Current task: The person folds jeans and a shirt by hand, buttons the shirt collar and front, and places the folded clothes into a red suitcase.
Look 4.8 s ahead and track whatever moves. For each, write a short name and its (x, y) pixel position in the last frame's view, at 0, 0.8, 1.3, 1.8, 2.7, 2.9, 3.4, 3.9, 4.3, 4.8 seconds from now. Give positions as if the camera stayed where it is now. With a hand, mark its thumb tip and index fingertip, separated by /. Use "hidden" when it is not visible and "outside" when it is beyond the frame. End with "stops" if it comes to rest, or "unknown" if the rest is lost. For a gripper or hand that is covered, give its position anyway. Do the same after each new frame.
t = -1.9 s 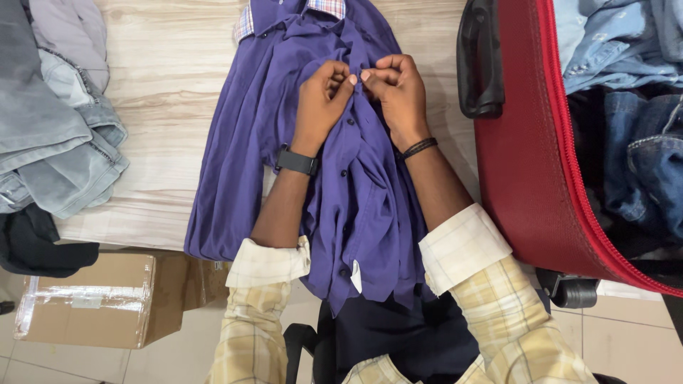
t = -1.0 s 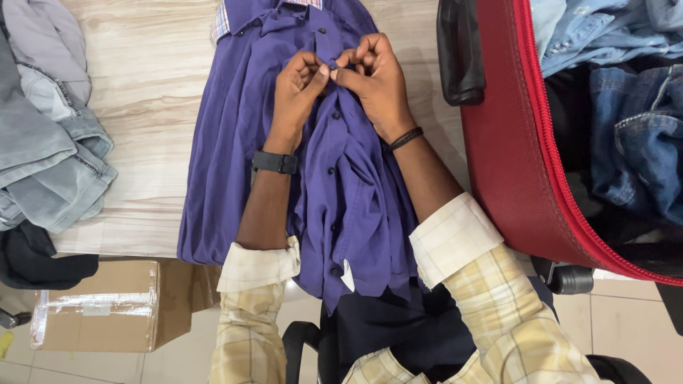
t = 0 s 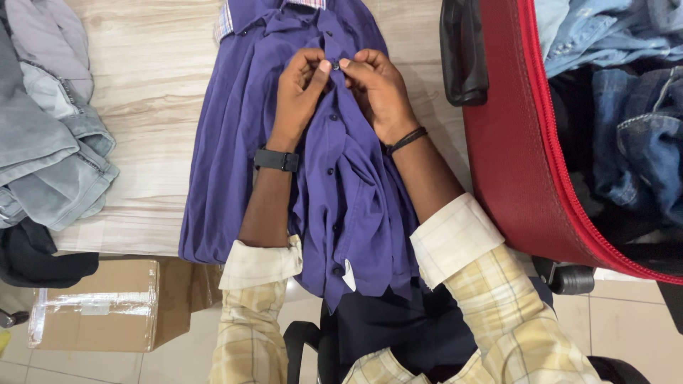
left hand: (330, 67)/(330, 59) (295, 45)/(290, 31) (317, 74)/(311, 72) (326, 69)/(321, 66) (329, 64)/(327, 64) (332, 62)/(334, 65) (332, 66)/(333, 66) (336, 72)/(333, 67) (332, 72)/(330, 71) (329, 68)/(333, 67)
right hand: (349, 66)/(358, 60) (343, 80)/(347, 72) (344, 69)/(351, 72) (345, 65)/(346, 60) (342, 65)/(342, 58) (340, 75)/(346, 61) (340, 74)/(345, 63) (345, 70)/(345, 61) (343, 72)/(345, 62) (337, 73)/(344, 60)

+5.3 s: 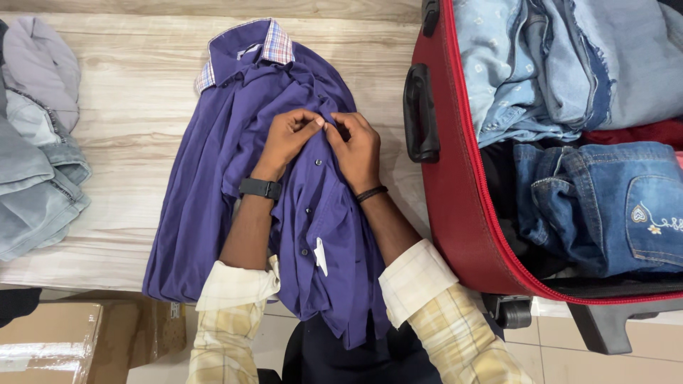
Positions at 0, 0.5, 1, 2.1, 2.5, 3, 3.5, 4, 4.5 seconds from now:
purple shirt with plaid collar: (288, 176) (291, 177) (294, 178) (286, 172) (276, 172) (274, 175) (272, 170) (279, 176) (286, 173)
left hand: (320, 124)/(323, 123) (322, 123)/(324, 97) (322, 122)/(321, 117) (290, 94)/(290, 94) (282, 106)/(280, 118) (299, 151)/(298, 147) (281, 110)/(277, 120) (312, 118)/(312, 119) (316, 118)/(315, 121)
right hand: (328, 126)/(333, 115) (329, 126)/(335, 116) (332, 125)/(334, 115) (310, 140)/(317, 129) (319, 130)/(320, 127) (317, 129)/(324, 127) (316, 119)/(311, 107) (322, 122)/(329, 108) (328, 123)/(335, 101)

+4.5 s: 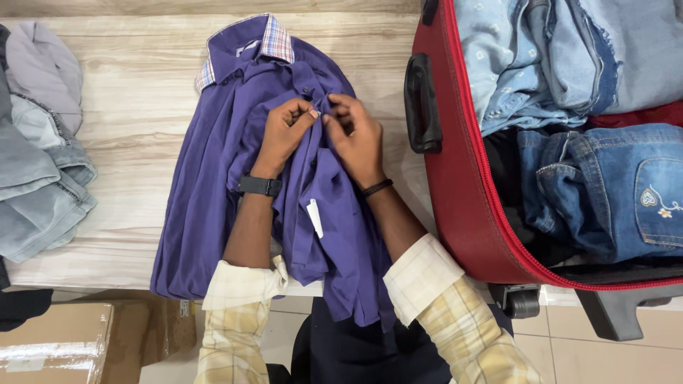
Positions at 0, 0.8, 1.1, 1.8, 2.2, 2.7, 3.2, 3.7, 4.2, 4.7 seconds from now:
purple shirt with plaid collar: (286, 171) (288, 168) (289, 168) (287, 172) (286, 171) (257, 161) (254, 160) (286, 160) (278, 160) (270, 160)
left hand: (315, 114)/(314, 117) (316, 113)/(314, 115) (317, 113)/(316, 116) (318, 118)/(317, 119) (317, 121)/(321, 125) (321, 120)/(319, 118) (322, 125)/(319, 121) (295, 104)/(295, 106) (299, 92)/(294, 86) (315, 241)/(319, 206)
right hand: (326, 118)/(332, 96) (329, 114)/(346, 84) (330, 115)/(348, 83) (334, 115)/(345, 95) (325, 122)/(343, 96) (327, 127)/(343, 112) (332, 127)/(347, 126) (308, 130)/(328, 125) (323, 131)/(330, 121) (359, 103)/(354, 101)

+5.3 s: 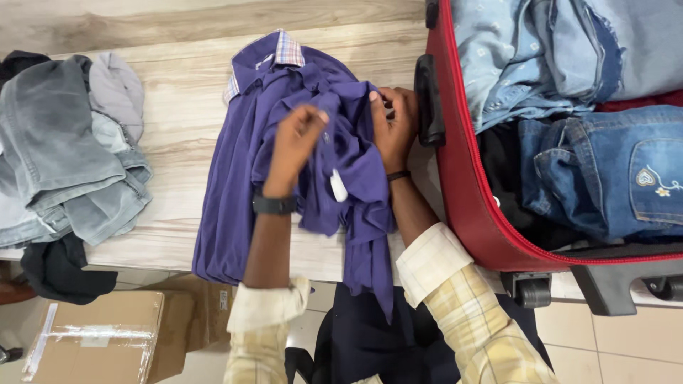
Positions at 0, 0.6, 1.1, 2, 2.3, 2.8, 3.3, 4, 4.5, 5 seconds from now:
purple shirt with plaid collar: (309, 165) (303, 144) stops
left hand: (328, 119)/(327, 121) (349, 104)/(351, 105) (351, 100)/(350, 102) (352, 99)/(351, 101) (352, 99)/(351, 99) (353, 100)/(354, 103) (352, 99)/(354, 102) (354, 100)/(355, 103) (352, 101)/(353, 104) (352, 103)/(360, 109)
right hand: (372, 96)/(378, 92) (369, 103)/(375, 97) (362, 101)/(368, 92) (363, 102)/(367, 91) (365, 103)/(363, 95) (366, 100)/(370, 92) (366, 97)/(369, 91) (366, 102)/(366, 91) (361, 105)/(361, 96) (356, 107)/(360, 95)

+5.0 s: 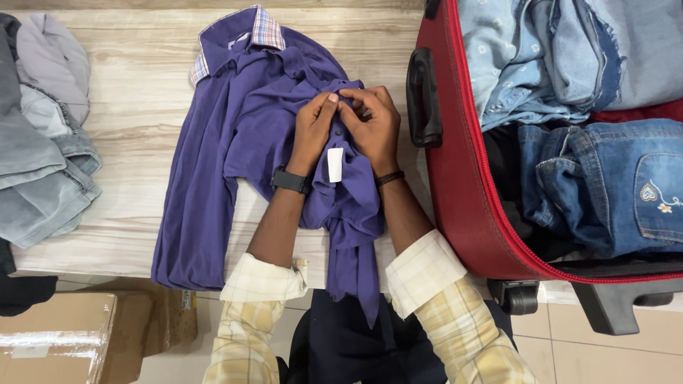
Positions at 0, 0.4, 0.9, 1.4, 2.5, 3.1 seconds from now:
purple shirt with plaid collar: (276, 138) (275, 135) (274, 141) (272, 142) (273, 141) (267, 176)
left hand: (334, 97)/(342, 104) (335, 96)/(343, 102) (334, 97)/(334, 97) (327, 102)/(330, 100) (336, 100)/(336, 103) (320, 204)/(316, 214)
right hand: (339, 104)/(344, 90) (342, 101)/(346, 91) (339, 108)/(342, 93) (333, 110)/(336, 97) (349, 98)/(349, 98) (320, 135)/(330, 100)

